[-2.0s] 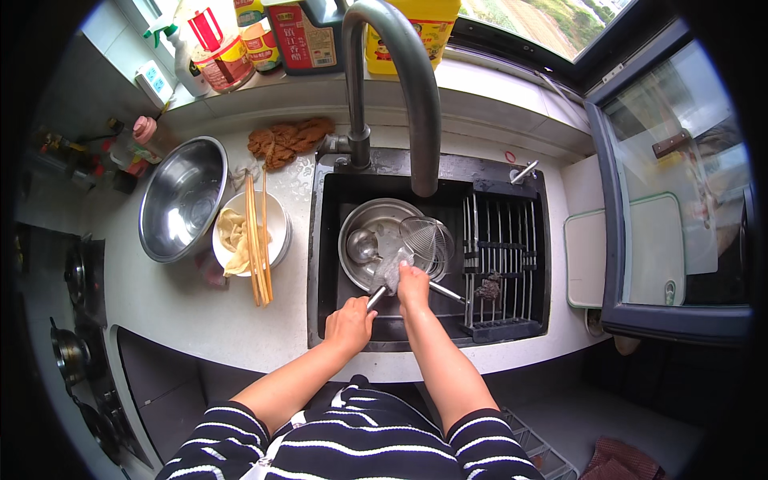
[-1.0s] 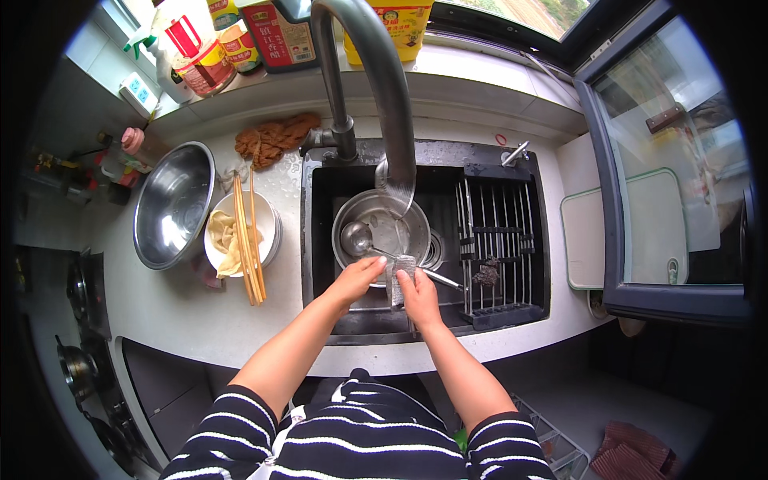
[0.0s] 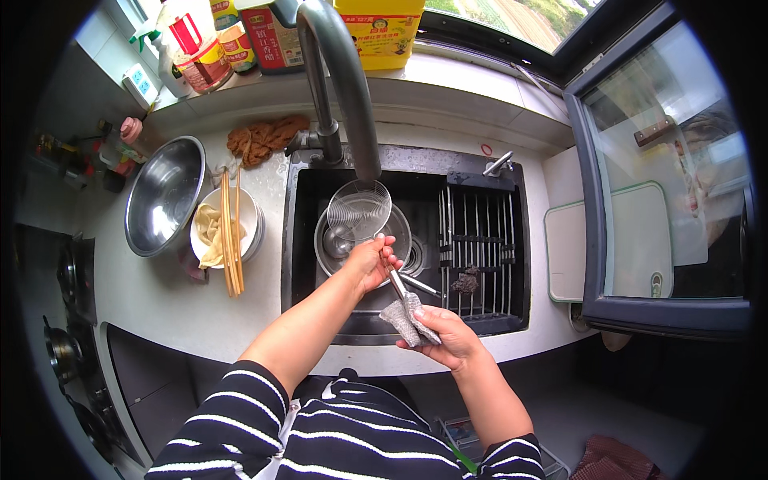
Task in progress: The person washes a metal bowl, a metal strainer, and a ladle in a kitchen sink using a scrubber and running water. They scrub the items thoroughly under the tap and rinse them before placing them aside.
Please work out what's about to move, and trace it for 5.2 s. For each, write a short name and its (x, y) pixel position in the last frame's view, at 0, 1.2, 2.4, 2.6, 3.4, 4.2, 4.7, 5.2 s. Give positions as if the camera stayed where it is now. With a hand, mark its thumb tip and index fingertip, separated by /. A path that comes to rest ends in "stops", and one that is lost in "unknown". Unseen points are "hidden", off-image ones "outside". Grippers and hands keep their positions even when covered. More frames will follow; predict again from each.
wire mesh strainer: (362, 216) (350, 209) (364, 231) (364, 241) (374, 244) (371, 260) (376, 263) (364, 247)
gray scrubbing cloth: (406, 320) (380, 227) (394, 233) (371, 241) hidden hidden hidden (385, 232)
left hand: (380, 234)/(392, 240) (368, 235)/(360, 234) (343, 304)/(347, 301) (342, 313)/(342, 310) (330, 318)/(334, 313) (327, 334)/(317, 321) (311, 341)/(307, 323) (363, 266)/(357, 271)
right hand: (418, 307)/(401, 311) (379, 215)/(366, 218) (392, 239)/(394, 232) (364, 249)/(364, 236) (368, 250)/(361, 241) (377, 245)/(378, 237) (394, 228)/(386, 240) (381, 237)/(381, 228)

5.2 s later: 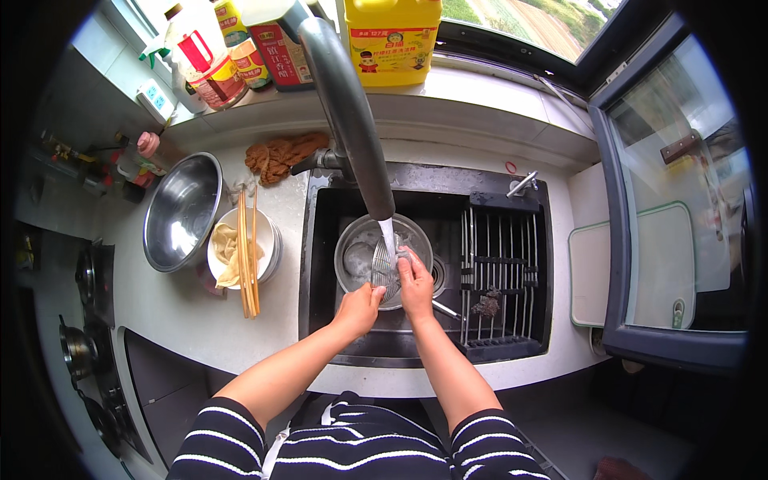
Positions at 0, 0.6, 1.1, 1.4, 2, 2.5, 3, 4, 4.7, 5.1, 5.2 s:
wire mesh strainer: (383, 269) (383, 258) (382, 262) (390, 252) (390, 255) (408, 264) (401, 312) (399, 274) (404, 257) (415, 289) (424, 284)
gray scrubbing cloth: (404, 254) (399, 232) (414, 249) (425, 244) (422, 257) (429, 259) (480, 275) (509, 190) (494, 173) (438, 224) (438, 226)
left hand: (381, 289)/(376, 293) (391, 290)/(381, 297) (365, 252)/(375, 278) (389, 246)/(392, 253) (384, 237)/(390, 235) (377, 255)/(390, 252) (394, 261)/(378, 260) (379, 248)/(395, 252) (404, 266)/(396, 241) (412, 257)/(392, 267) (417, 248)/(407, 254)
right hand: (400, 260)/(401, 250) (383, 262)/(389, 241) (416, 249)/(421, 239) (432, 236)/(433, 234) (409, 262)/(422, 238) (418, 272)/(425, 255) (492, 295)/(495, 282) (544, 189)/(527, 194) (514, 161)/(509, 175) (444, 196)/(441, 218) (453, 196)/(446, 215)

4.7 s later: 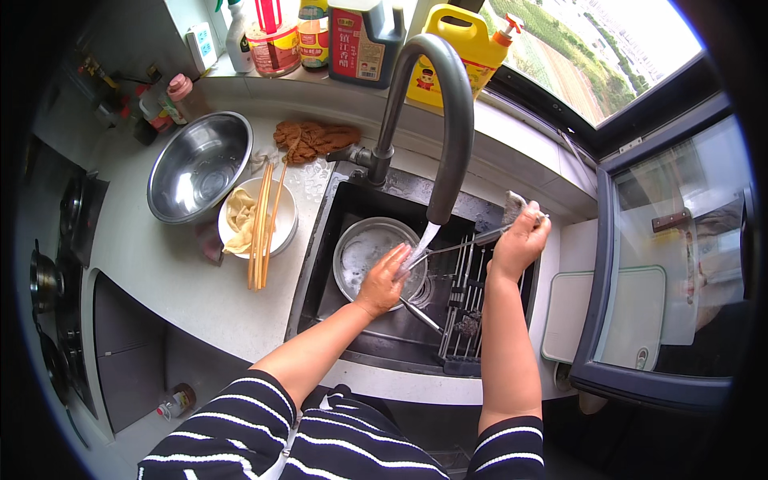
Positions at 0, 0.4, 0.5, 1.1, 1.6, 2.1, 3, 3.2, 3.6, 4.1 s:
wire mesh strainer: (418, 264) (415, 297) (423, 293) (402, 264) (400, 285) (412, 266) (422, 275) (415, 264) (275, 138) (212, 170)
gray scrubbing cloth: (515, 209) (449, 242) (448, 244) (453, 253) (444, 285) (459, 275) (418, 272) (413, 272) (403, 289) (386, 273)
left hand: (409, 273)/(407, 248) (415, 266)/(393, 271) (423, 258)/(411, 262) (387, 267)/(391, 263) (385, 252)/(394, 241) (391, 235)/(368, 233) (412, 312)/(417, 327) (387, 331)/(391, 336) (249, 323)/(238, 304) (194, 242)/(194, 236)
right hand: (535, 204)/(525, 214) (461, 218)/(453, 237) (468, 219)/(457, 235) (484, 257)/(460, 260) (474, 277)/(457, 281) (492, 270)/(473, 274) (405, 288)/(415, 284) (398, 291)/(412, 282) (395, 298)/(406, 290) (378, 271)/(389, 267)

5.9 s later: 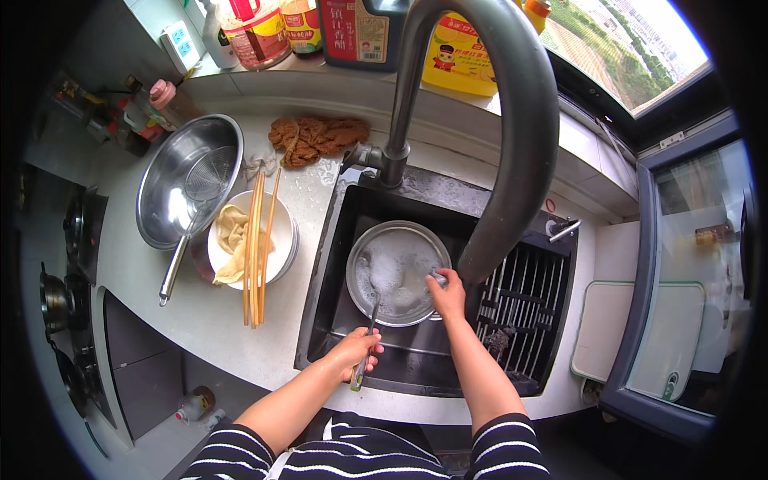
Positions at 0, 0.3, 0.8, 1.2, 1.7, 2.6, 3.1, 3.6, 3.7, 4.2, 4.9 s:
gray scrubbing cloth: (437, 278) (397, 270) (405, 263) (401, 275) (408, 265) (401, 274) (399, 281) (396, 290) (387, 299) (408, 251) (389, 246)
metal ladle with green handle: (371, 326) (369, 319) (370, 311) (372, 317) (382, 315) (381, 319) (375, 309) (371, 298) (369, 297) (376, 306) (371, 304)
left hand: (378, 335)/(377, 335) (372, 333)/(373, 332) (365, 346)/(370, 335) (365, 350)/(368, 345) (382, 332)/(385, 332) (365, 349)/(365, 316) (363, 350)/(355, 332) (359, 312)/(367, 318) (355, 308)/(368, 317) (362, 328)/(364, 330) (356, 326)/(348, 329)
right hand: (428, 279)/(438, 273) (387, 291)/(386, 271) (407, 262)/(415, 265) (402, 282)/(406, 277) (406, 280)/(404, 272) (402, 278)/(413, 279) (388, 285)/(401, 281) (397, 289)/(400, 285) (388, 300)/(392, 294) (410, 259)/(412, 257) (381, 257)/(384, 244)

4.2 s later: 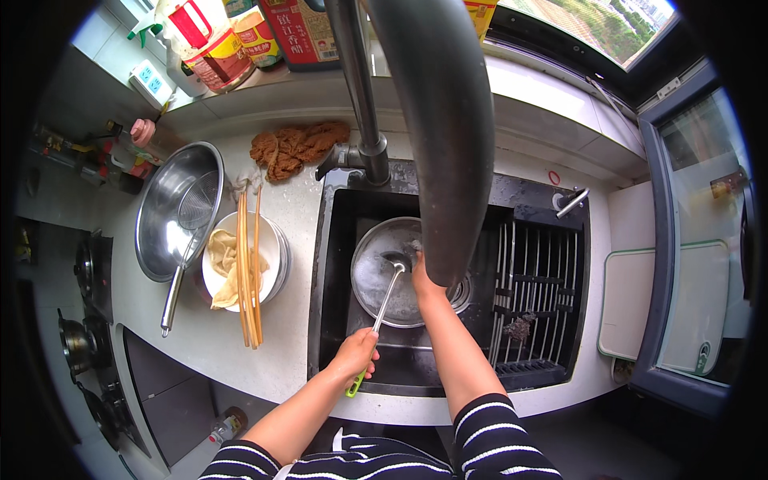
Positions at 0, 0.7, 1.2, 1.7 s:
gray scrubbing cloth: (415, 248) (393, 246) (396, 250) (399, 254)
left hand: (375, 334)/(379, 335) (368, 333)/(361, 337) (361, 347)/(355, 349) (368, 353)/(362, 351)
right hand: (419, 255)/(420, 253) (386, 258)/(387, 244) (415, 254)/(423, 258) (404, 245)/(402, 252)

